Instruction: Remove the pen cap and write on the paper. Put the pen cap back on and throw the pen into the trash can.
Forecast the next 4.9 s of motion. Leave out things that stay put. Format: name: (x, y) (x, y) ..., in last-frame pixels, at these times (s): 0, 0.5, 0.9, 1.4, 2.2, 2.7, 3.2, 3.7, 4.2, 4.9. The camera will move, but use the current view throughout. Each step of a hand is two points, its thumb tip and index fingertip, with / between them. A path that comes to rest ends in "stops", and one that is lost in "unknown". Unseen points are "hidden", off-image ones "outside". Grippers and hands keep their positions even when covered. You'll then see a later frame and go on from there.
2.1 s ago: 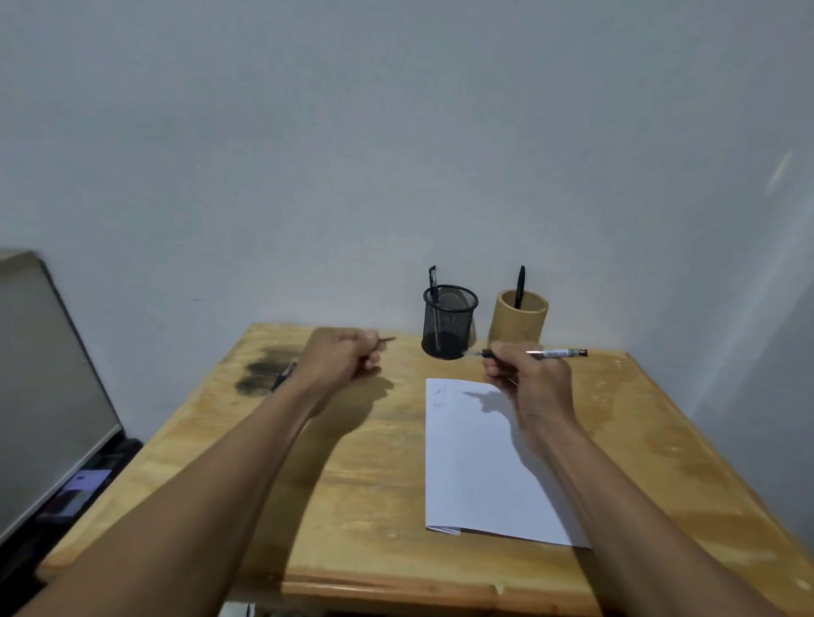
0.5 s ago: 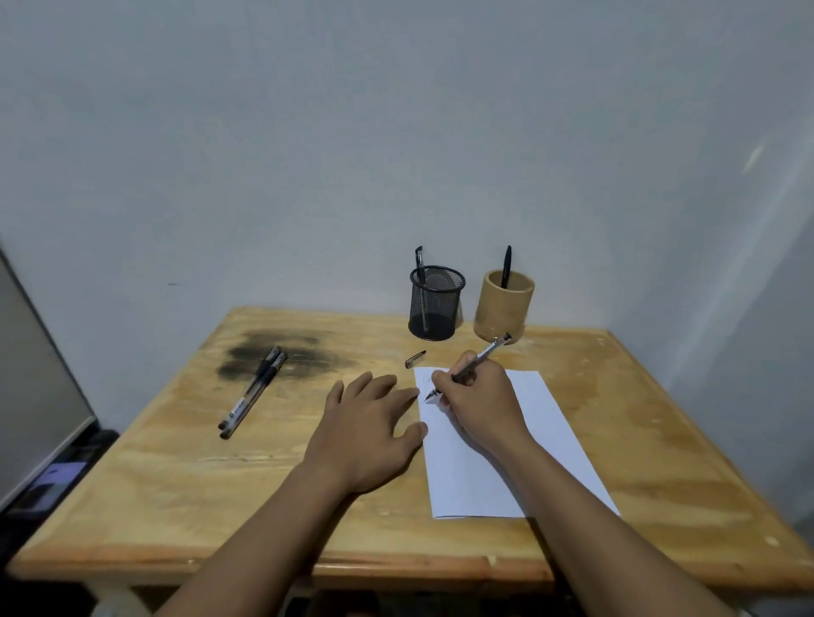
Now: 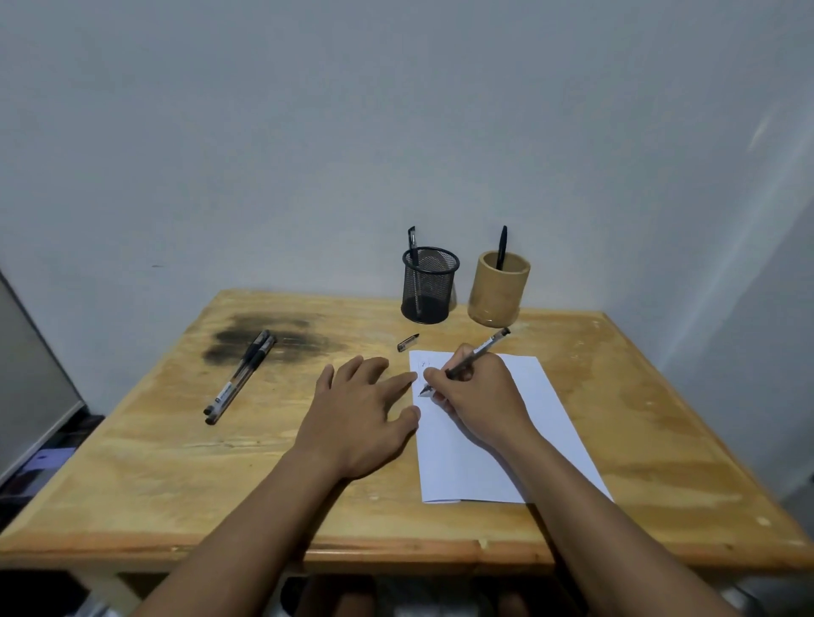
black gel pen with clear barrel: (466, 363) (472, 362) (479, 358) (507, 335) (513, 307) (534, 300) (525, 300) (517, 300) (520, 298) (797, 386)
clear pen cap with black clip: (407, 342) (407, 342) (407, 342) (407, 342) (442, 313) (460, 307) (461, 306) (458, 304) (467, 294) (728, 352)
left hand: (415, 403)/(413, 365) (414, 402)/(413, 363) (414, 403)/(412, 365) (414, 389)/(415, 360) (431, 313)/(437, 312) (450, 307)/(457, 307) (456, 303)/(462, 304) (450, 301)/(462, 306) (452, 290)/(466, 292) (687, 382)/(663, 364)
right hand: (428, 365)/(437, 379) (436, 366)/(444, 377) (443, 368)/(449, 379) (468, 335)/(476, 348) (485, 302)/(483, 304) (501, 294)/(501, 297) (492, 293)/(492, 296) (483, 297)/(482, 298) (532, 295)/(533, 291) (793, 384)/(781, 381)

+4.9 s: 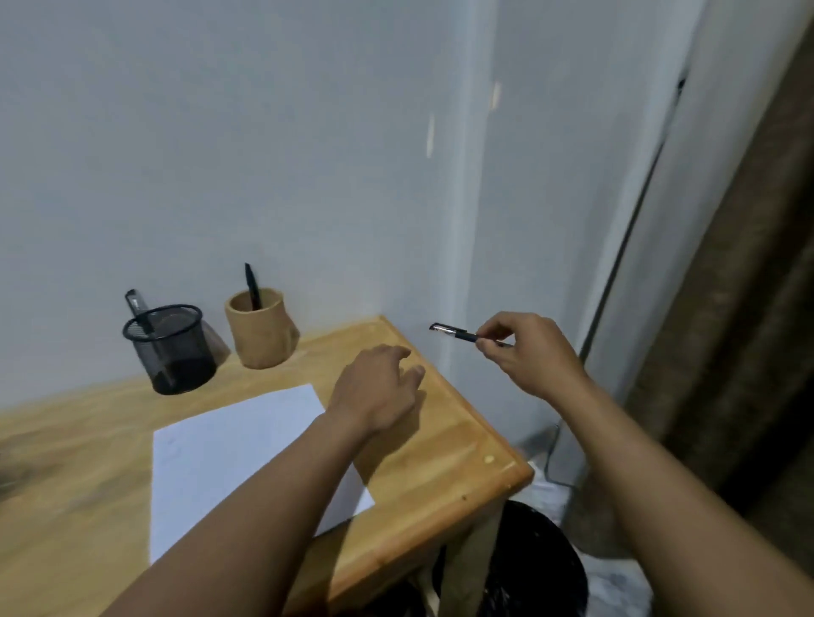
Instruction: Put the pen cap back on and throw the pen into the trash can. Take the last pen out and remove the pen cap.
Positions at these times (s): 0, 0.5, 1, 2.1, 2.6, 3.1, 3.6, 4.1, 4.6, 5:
black gel pen with clear barrel: (486, 341) (528, 454) hidden hidden hidden hidden hidden hidden hidden hidden
clear pen cap with black clip: (443, 328) (500, 438) hidden hidden hidden hidden hidden hidden hidden hidden
black gel pen with clear barrel: outside outside outside outside outside outside outside outside (23, 389) (153, 355)
clear pen cap with black clip: outside outside outside outside outside hidden hidden hidden (64, 434) (116, 395)
left hand: (418, 366)/(407, 353) (468, 408)/(451, 372) (468, 404)/(443, 383) (459, 395)/(432, 371) (234, 350)/(212, 369) outside outside outside outside (102, 403)/(107, 407)
right hand: (483, 340)/(477, 340) (524, 455)/(522, 453) (519, 521)/(517, 528) (526, 432)/(530, 419) (343, 336)/(349, 321) outside outside outside (62, 413)/(45, 417) (132, 383)/(127, 384)

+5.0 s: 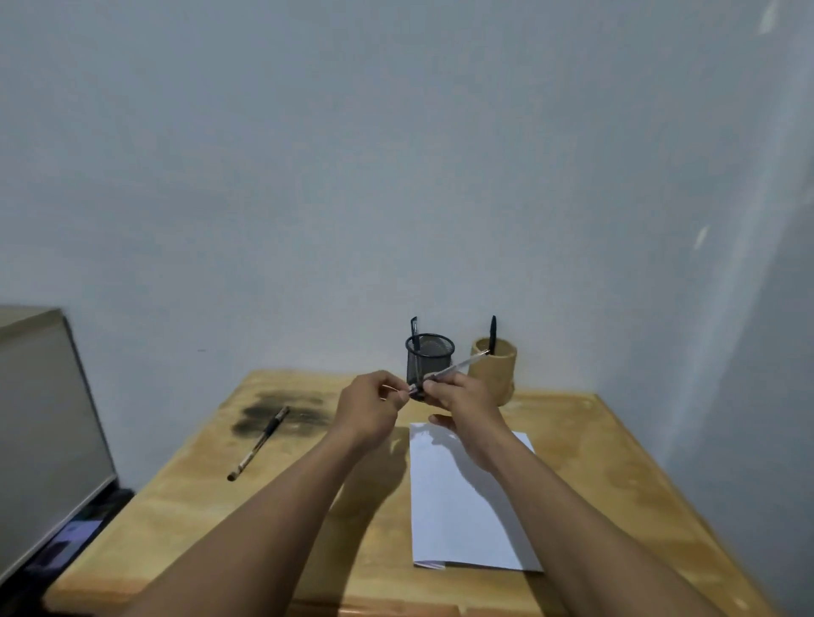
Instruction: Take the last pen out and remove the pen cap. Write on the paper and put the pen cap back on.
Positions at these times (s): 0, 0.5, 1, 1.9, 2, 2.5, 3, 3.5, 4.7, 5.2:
black gel pen with clear barrel: (450, 369) (477, 363) (472, 379) (468, 412) (467, 412) (457, 426) (454, 433) (458, 433) (481, 401) (496, 378)
clear pen cap with black clip: (413, 388) (431, 366) (423, 383) (417, 418) (415, 413) (413, 415) (413, 415) (413, 415) (418, 416) (440, 394)
left hand: (405, 391)/(407, 394) (422, 364)/(428, 367) (410, 373)/(415, 387) (410, 401)/(410, 401) (402, 397)/(406, 396) (410, 466)/(413, 439) (416, 474)/(414, 437) (415, 474)/(412, 436) (408, 405)/(410, 404) (427, 395)/(434, 395)
right hand: (425, 383)/(421, 383) (449, 363)/(450, 361) (448, 375)/(449, 376) (449, 417)/(443, 425) (449, 416)/(441, 425) (436, 433)/(439, 441) (432, 440)/(439, 450) (435, 440)/(441, 448) (456, 410)/(458, 422) (475, 380)/(471, 382)

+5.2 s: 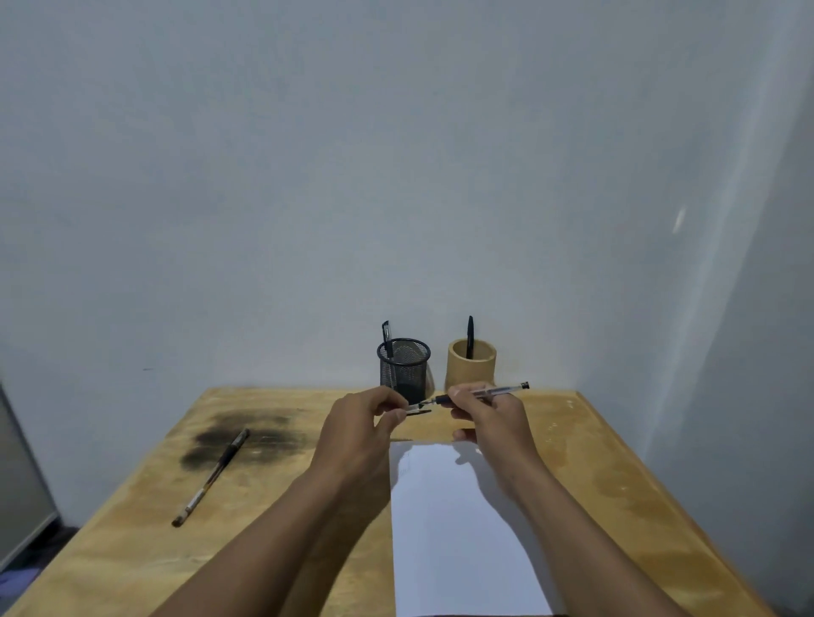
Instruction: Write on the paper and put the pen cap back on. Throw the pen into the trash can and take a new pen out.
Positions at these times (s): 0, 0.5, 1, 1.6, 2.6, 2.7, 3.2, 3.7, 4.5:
black gel pen with clear barrel: (477, 394) (492, 393) (486, 395) (472, 391) (620, 417) (679, 439) (790, 590) hidden hidden
clear pen cap with black clip: (416, 408) (428, 403) (430, 405) (425, 400) (571, 403) (626, 419) (735, 557) hidden hidden
left hand: (401, 409)/(409, 410) (413, 398)/(420, 400) (416, 401)/(422, 402) (411, 398)/(421, 400) (549, 404)/(537, 388) (599, 438)/(580, 414) (709, 543)/(677, 487) (711, 542)/(667, 487) (722, 545)/(673, 485)
right hand: (453, 391)/(449, 393) (466, 390)/(462, 392) (461, 391)/(457, 393) (446, 388)/(442, 392) (615, 416)/(608, 413) (673, 438)/(666, 436) (783, 589)/(775, 583) outside outside

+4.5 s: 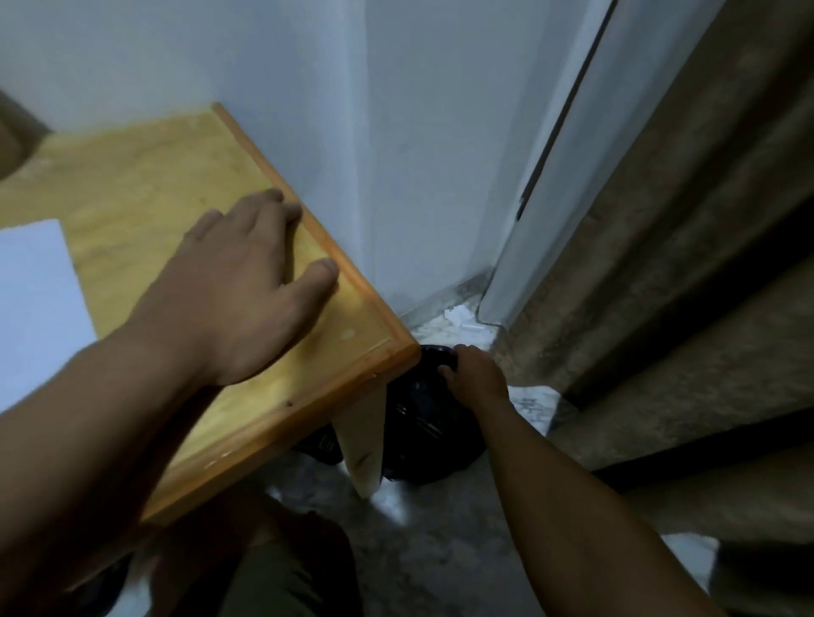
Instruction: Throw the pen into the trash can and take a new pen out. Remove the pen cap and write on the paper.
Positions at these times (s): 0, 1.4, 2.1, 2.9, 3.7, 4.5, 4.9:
right hand: (443, 367)/(454, 359) outside outside outside outside outside outside

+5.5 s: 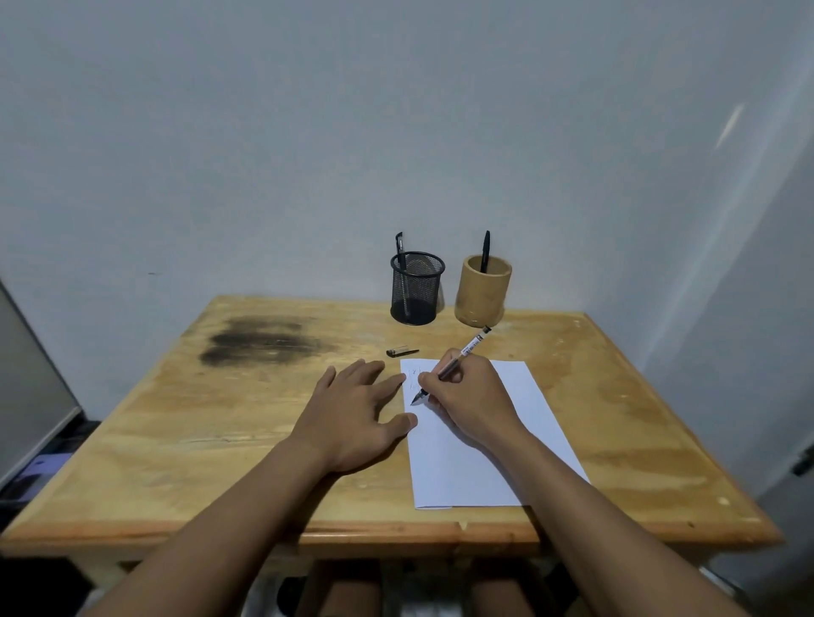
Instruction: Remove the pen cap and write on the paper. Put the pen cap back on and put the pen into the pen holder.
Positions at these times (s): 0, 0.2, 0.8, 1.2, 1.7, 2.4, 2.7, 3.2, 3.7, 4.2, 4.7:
black gel pen with white label: (452, 366) (454, 362) (459, 364) (462, 361) (496, 339) (496, 316) (499, 318) (499, 319) (469, 319) (451, 219) (418, 267)
clear pen cap with black clip: (402, 352) (402, 352) (402, 352) (402, 352) (405, 352) (430, 332) (445, 330) (448, 322) (435, 288) (465, 186) (418, 239)
left hand: (410, 413)/(404, 369) (411, 412)/(403, 369) (411, 412)/(403, 369) (412, 413)/(403, 368) (391, 338)/(389, 334) (412, 331)/(419, 332) (432, 327)/(439, 330) (432, 314)/(444, 319) (426, 270)/(429, 268) (423, 300)/(379, 264) (417, 299)/(399, 276)
right hand: (422, 371)/(429, 380) (424, 366)/(431, 374) (429, 373)/(437, 378) (430, 374)/(439, 381) (472, 340)/(471, 350) (470, 314)/(465, 316) (471, 316)/(469, 319) (471, 312)/(465, 313) (460, 313)/(454, 308) (452, 215)/(453, 213) (423, 255)/(426, 264)

